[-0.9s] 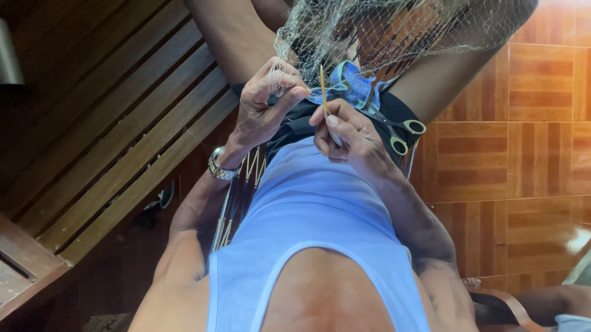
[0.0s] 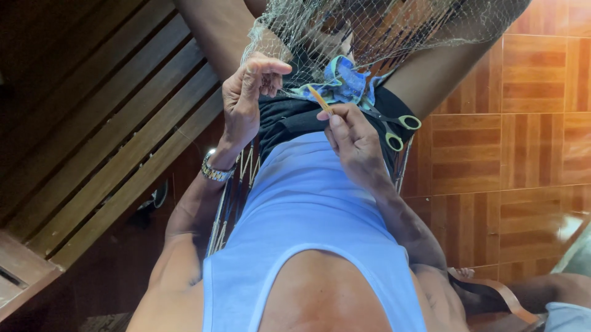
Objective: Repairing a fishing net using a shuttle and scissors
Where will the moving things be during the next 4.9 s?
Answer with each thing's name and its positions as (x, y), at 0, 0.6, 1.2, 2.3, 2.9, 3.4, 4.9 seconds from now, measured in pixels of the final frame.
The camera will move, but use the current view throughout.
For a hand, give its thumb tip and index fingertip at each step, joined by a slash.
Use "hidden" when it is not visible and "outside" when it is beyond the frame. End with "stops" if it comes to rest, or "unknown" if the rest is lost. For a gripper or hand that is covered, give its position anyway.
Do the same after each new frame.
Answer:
yellow netting shuttle: (325, 107) (314, 120) (307, 126) (327, 109) (330, 112) (329, 118) (417, 101)
fine mesh fishing net: (360, 32) (349, 38) (353, 39) (365, 27) (353, 42) (351, 39) (356, 27)
left hand: (255, 68)/(287, 72) (254, 67)/(286, 75) (272, 61)/(299, 75) (258, 65)/(288, 71) (267, 76)/(292, 82) (271, 75)/(296, 82) (268, 69)/(266, 70)
right hand: (335, 117)/(321, 118) (324, 126)/(317, 145) (316, 132)/(312, 149) (341, 115)/(329, 116) (339, 120)/(332, 112) (326, 117)/(339, 133) (407, 114)/(392, 112)

